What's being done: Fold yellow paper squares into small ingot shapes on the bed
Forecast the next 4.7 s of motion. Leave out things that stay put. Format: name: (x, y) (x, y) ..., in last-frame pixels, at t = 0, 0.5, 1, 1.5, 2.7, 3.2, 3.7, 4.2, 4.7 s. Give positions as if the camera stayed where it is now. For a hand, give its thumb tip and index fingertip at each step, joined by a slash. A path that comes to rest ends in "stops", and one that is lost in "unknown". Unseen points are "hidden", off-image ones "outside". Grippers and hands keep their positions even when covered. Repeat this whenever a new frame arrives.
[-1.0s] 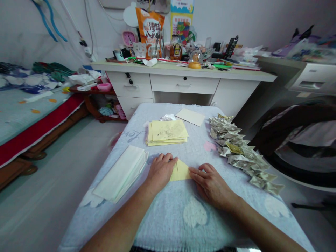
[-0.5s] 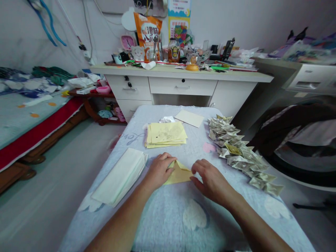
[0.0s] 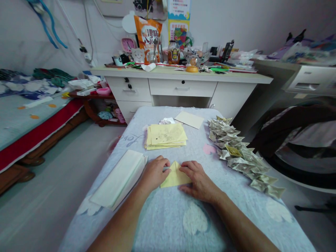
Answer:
left hand: (168, 170)/(169, 169) (171, 173)/(177, 169) (171, 173)/(179, 170) (175, 174)/(176, 175) (172, 176)/(168, 179) (168, 177)/(165, 177) (169, 177)/(170, 179) (166, 178)/(167, 178) (161, 178)/(166, 177)
right hand: (180, 190)/(178, 170) (183, 185)/(180, 173) (185, 185)/(181, 174) (185, 179)/(182, 179) (184, 173)/(185, 174) (187, 171)/(191, 173) (184, 176)/(182, 176) (181, 175)/(187, 167) (193, 172)/(194, 166)

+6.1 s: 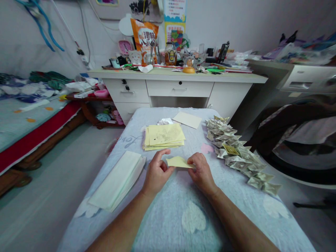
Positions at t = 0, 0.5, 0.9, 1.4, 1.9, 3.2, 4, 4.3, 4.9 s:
left hand: (174, 166)/(170, 154) (171, 173)/(174, 173) (170, 173)/(172, 175) (171, 170)/(171, 174) (170, 165)/(167, 169) (167, 165)/(165, 168) (172, 168)/(172, 170) (173, 168)/(170, 169) (167, 168)/(165, 168)
right hand: (191, 167)/(188, 166) (195, 171)/(188, 169) (196, 172)/(190, 170) (191, 169)/(190, 170) (190, 165)/(192, 167) (191, 164)/(193, 168) (189, 168)/(185, 167) (179, 166)/(182, 167) (176, 167)/(185, 160)

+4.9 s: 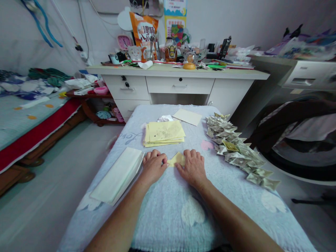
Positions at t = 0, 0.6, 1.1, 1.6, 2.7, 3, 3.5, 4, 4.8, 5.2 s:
folded yellow paper: (177, 160) (180, 161) (177, 160) (177, 161) (179, 154) (181, 156) (178, 164) (178, 167) stops
left hand: (167, 164)/(165, 164) (166, 165)/(175, 161) (172, 170)/(180, 164) (170, 166)/(172, 167) (164, 162)/(168, 164) (174, 162)/(175, 161) (175, 161)/(175, 157) (178, 165)/(179, 162) (183, 175)/(179, 167) (180, 172)/(178, 164)
right hand: (176, 163)/(184, 156) (195, 164)/(195, 146) (184, 167)/(179, 162) (183, 166)/(179, 163) (187, 157)/(184, 159) (186, 157)/(185, 159) (182, 162)/(181, 168) (179, 166)/(181, 168) (180, 168)/(183, 168) (181, 167)/(183, 166)

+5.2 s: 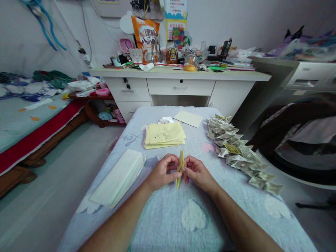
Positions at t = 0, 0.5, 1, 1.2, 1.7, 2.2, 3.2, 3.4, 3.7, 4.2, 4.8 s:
folded yellow paper: (181, 168) (182, 167) (181, 170) (181, 170) (179, 168) (179, 173) (178, 172) (180, 168) (182, 166) (182, 172) (182, 175)
left hand: (181, 175)/(178, 166) (177, 173)/(179, 156) (178, 169)/(182, 157) (180, 168)/(182, 158) (178, 169)/(179, 156) (176, 158)/(177, 162) (176, 160)/(174, 159) (175, 158)/(176, 156) (180, 168)/(181, 159) (178, 165)/(182, 163) (178, 167)/(183, 165)
right hand: (182, 170)/(184, 168) (185, 167)/(184, 164) (185, 170)/(183, 163) (185, 170)/(183, 163) (187, 169)/(180, 162) (184, 170)/(176, 167) (179, 173)/(180, 164) (182, 168)/(183, 159) (183, 165)/(185, 159) (186, 166)/(184, 162) (185, 167)/(182, 166)

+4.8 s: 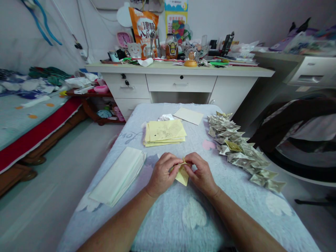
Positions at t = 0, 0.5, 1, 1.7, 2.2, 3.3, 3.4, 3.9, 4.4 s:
folded yellow paper: (183, 173) (182, 177) (185, 178) (184, 173) (178, 166) (181, 171) (181, 171) (178, 172) (178, 172)
left hand: (179, 165)/(184, 163) (179, 167)/(185, 166) (184, 171)/(185, 170) (181, 164)/(180, 165) (175, 159)/(173, 155) (181, 163)/(181, 164) (181, 163)/(179, 165) (178, 163)/(174, 166) (179, 163)/(176, 165)

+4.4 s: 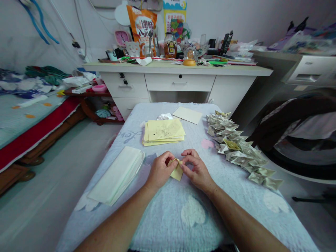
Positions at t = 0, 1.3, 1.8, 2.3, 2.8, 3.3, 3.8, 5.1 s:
folded yellow paper: (177, 171) (178, 168) (179, 168) (183, 164) (184, 164) (184, 165) (183, 166) (183, 162)
left hand: (177, 161)/(174, 164) (181, 163)/(179, 157) (180, 164)/(177, 160) (177, 163)/(176, 164) (177, 164)/(175, 166) (177, 164)/(175, 165) (178, 165)/(176, 167) (177, 162)/(178, 160)
right hand: (181, 165)/(181, 167) (181, 163)/(186, 163) (183, 162)/(186, 164) (186, 160)/(188, 159) (187, 160)/(190, 161) (188, 159)/(191, 160) (185, 161)/(183, 164) (184, 161)/(187, 166)

